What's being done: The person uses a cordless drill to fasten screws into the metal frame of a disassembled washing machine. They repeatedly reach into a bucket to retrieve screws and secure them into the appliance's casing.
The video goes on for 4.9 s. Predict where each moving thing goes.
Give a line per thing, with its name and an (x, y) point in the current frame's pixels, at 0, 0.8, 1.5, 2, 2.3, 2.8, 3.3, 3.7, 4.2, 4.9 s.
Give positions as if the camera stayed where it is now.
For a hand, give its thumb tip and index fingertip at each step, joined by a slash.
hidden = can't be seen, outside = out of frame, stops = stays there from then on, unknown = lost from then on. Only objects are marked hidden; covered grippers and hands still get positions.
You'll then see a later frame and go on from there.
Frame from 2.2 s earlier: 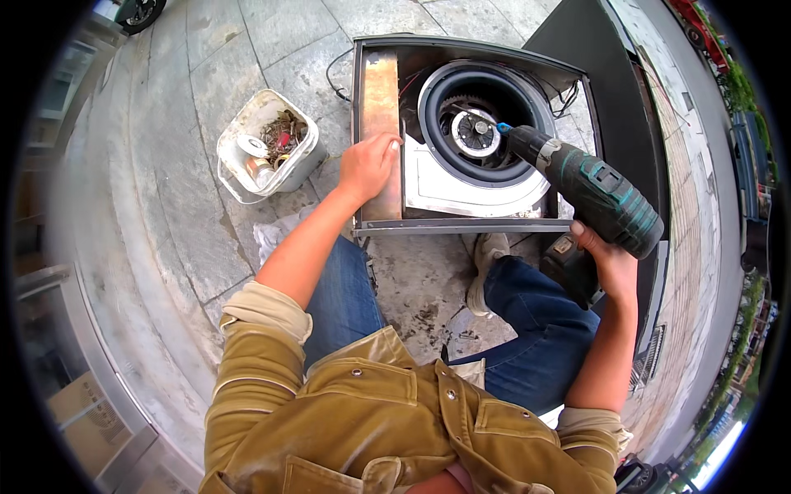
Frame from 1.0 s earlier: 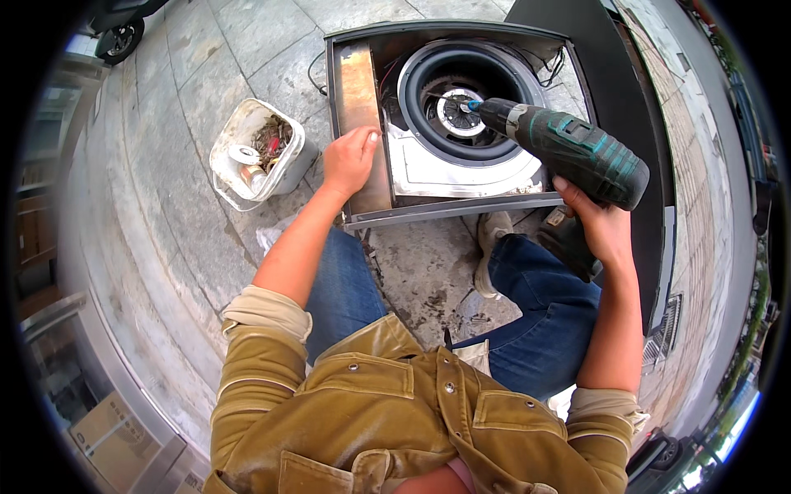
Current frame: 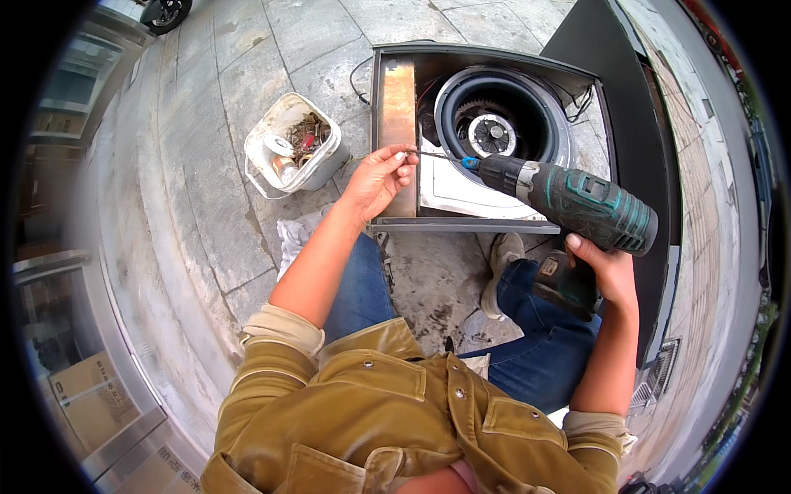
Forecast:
black and teal cordless drill: (583, 205) (585, 203) (595, 186) (554, 92) (544, 87) (526, 66) (488, 31) (492, 33) (490, 33) (487, 42)
left hand: (402, 153)/(413, 147) (386, 143)/(407, 143) (386, 120)/(401, 120) (399, 157)/(402, 150) (399, 156)/(402, 149) stops
right hand: (566, 241)/(572, 225) (562, 241)/(569, 225) (567, 217)/(572, 205) (539, 121)/(545, 116) (532, 115)/(537, 112) (520, 94)/(525, 88) (498, 55)/(497, 48) (505, 66)/(498, 52) (509, 65)/(498, 51) (499, 69)/(499, 62)

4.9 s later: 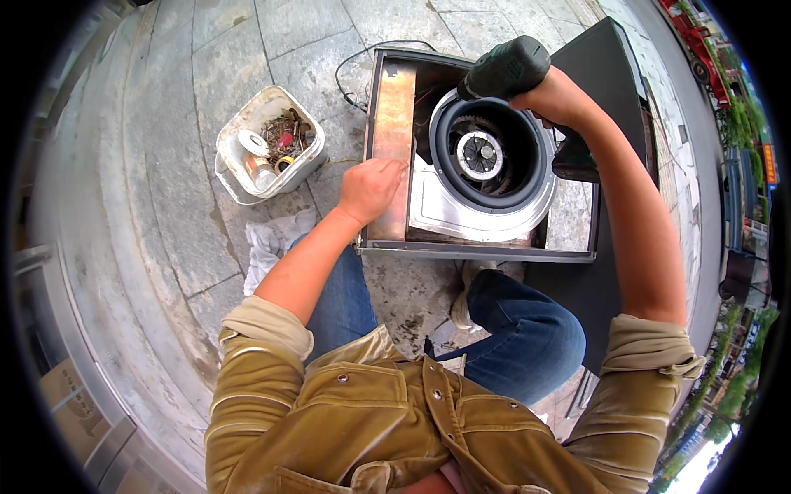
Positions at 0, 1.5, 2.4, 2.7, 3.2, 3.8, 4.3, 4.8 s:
black and teal cordless drill: (509, 70) (484, 282) (514, 269) (573, 239) (555, 261) (555, 258) (554, 260) (541, 266)
small metal screw: hidden hidden (347, 171) (360, 175) (381, 180) (385, 178) stops
left hand: (397, 175)/(403, 168) (382, 163)/(384, 153) (347, 168)/(353, 160) (359, 172)/(369, 167) (369, 174)/(379, 166) (370, 174)/(387, 168) (382, 177)/(391, 166) (381, 174)/(387, 163)
right hand: (517, 101)/(516, 93) (493, 312)/(498, 290) (504, 302)/(513, 273) (542, 268)/(548, 255) (531, 293)/(539, 276) (533, 290)/(536, 277) (531, 292)/(536, 278) (522, 297)/(530, 267)

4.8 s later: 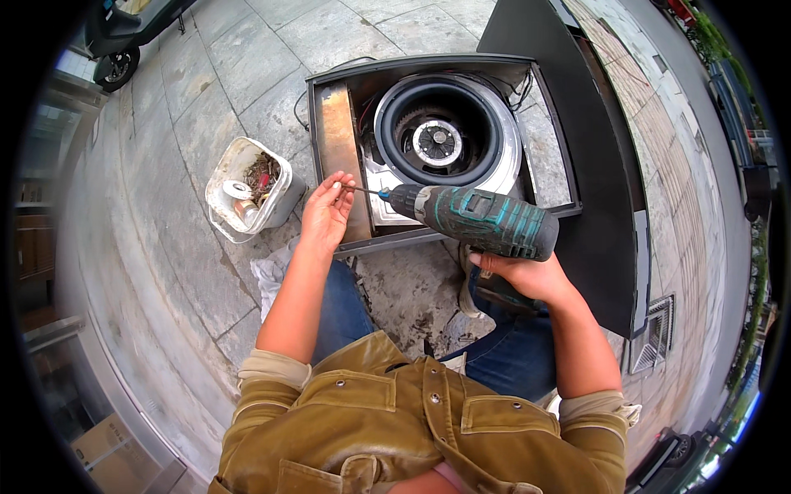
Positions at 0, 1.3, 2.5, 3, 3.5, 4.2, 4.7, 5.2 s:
black and teal cordless drill: (484, 221) (627, 194) (639, 210) (602, 207) (554, 219) (546, 218) (555, 218) (611, 173)
small metal screw: (344, 186) hidden hidden hidden (368, 159) (360, 165) (366, 151) (499, 141)
left hand: (337, 185)/(341, 174) (477, 187)/(454, 172) (471, 181)/(451, 172) (421, 156)/(418, 157) (359, 166)/(366, 160) (352, 162)/(359, 157) (349, 146)/(369, 142) (357, 210)/(357, 203)
right hand: (472, 258)/(474, 226) (589, 207)/(594, 199) (607, 212)/(608, 210) (572, 232)/(576, 218) (530, 259)/(535, 229) (518, 256)/(525, 241) (530, 255)/(538, 236) (597, 202)/(604, 197)

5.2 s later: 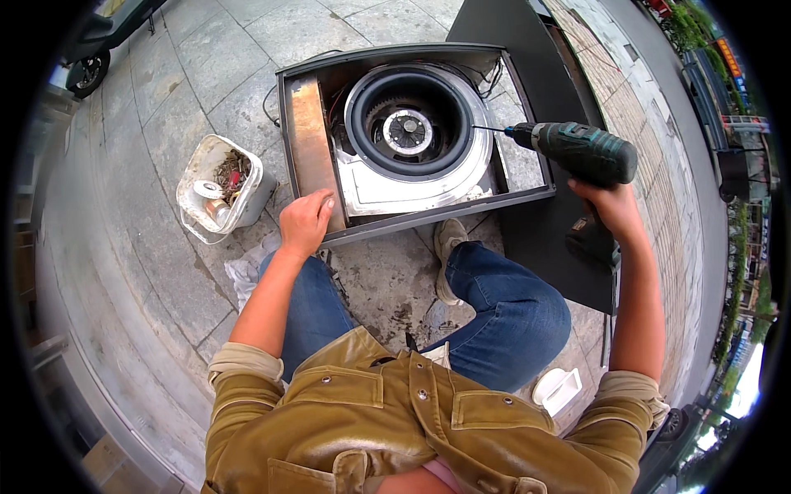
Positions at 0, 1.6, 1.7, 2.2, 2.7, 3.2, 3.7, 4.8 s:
black and teal cordless drill: (586, 153) (543, 107) (543, 106) (539, 109) (572, 186) (545, 203) (540, 205) (539, 78)
left hand: (331, 201)/(331, 194) (331, 203)/(332, 195) (331, 203)/(332, 195) (329, 198)/(330, 190) (330, 175)/(337, 165) (312, 177)/(330, 155) (314, 175)/(328, 150) (335, 180)/(326, 149)
right hand: (573, 182)/(580, 177) (547, 137)/(548, 129) (547, 137)/(548, 129) (546, 142)/(546, 127) (551, 224)/(559, 199) (525, 246)/(529, 225) (522, 249)/(524, 230) (531, 103)/(536, 96)

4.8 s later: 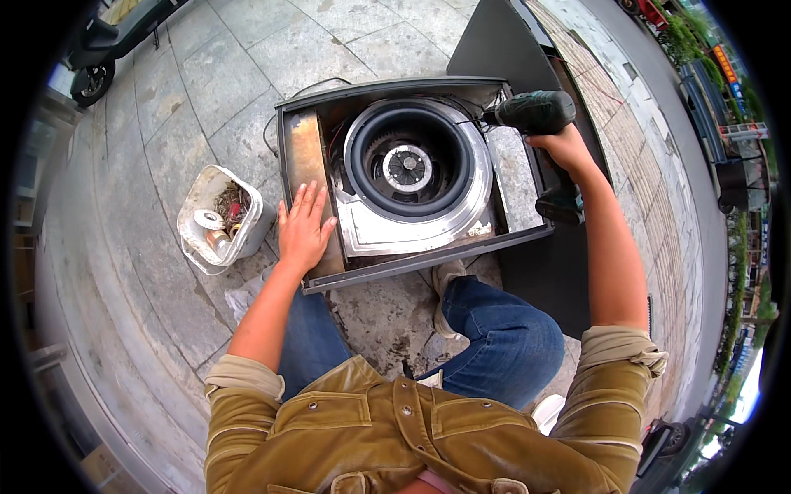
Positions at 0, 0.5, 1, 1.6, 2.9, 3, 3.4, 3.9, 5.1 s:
black and teal cordless drill: (538, 114) (529, 104) (509, 77) (488, 80) (546, 182) (547, 195) (518, 231) (516, 220) (512, 190)
right hand: (529, 141)/(534, 133) (524, 128)/(528, 120) (518, 107)/(517, 98) (503, 105)/(507, 100) (520, 215)/(527, 203) (522, 232)/(530, 217) (513, 259)/(516, 233) (512, 249)/(517, 224) (518, 228)/(513, 207)

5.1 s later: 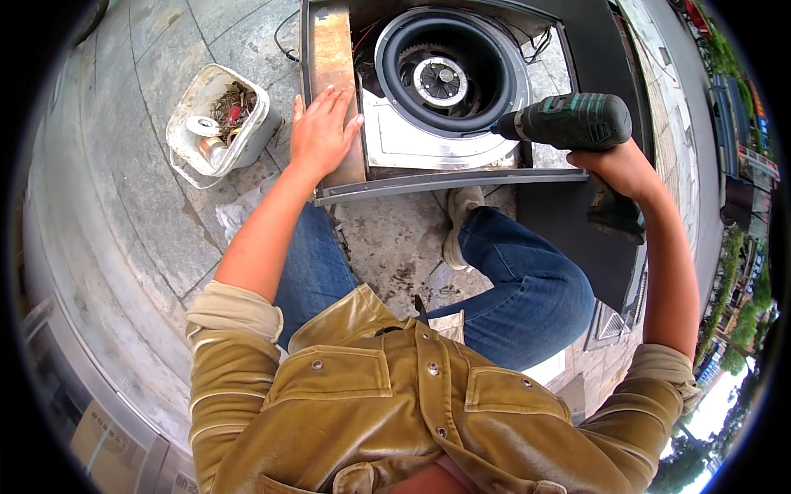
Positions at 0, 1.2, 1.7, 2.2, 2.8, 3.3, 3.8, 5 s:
black and teal cordless drill: (573, 123) (636, 161) (646, 176) (646, 186) stops
right hand: (575, 164)/(570, 141) (608, 178)/(604, 168) (614, 180)/(614, 169) (614, 182)/(613, 174) (613, 185)/(617, 173) (614, 184)/(615, 175) (611, 183)/(612, 183) (612, 186)/(613, 185)

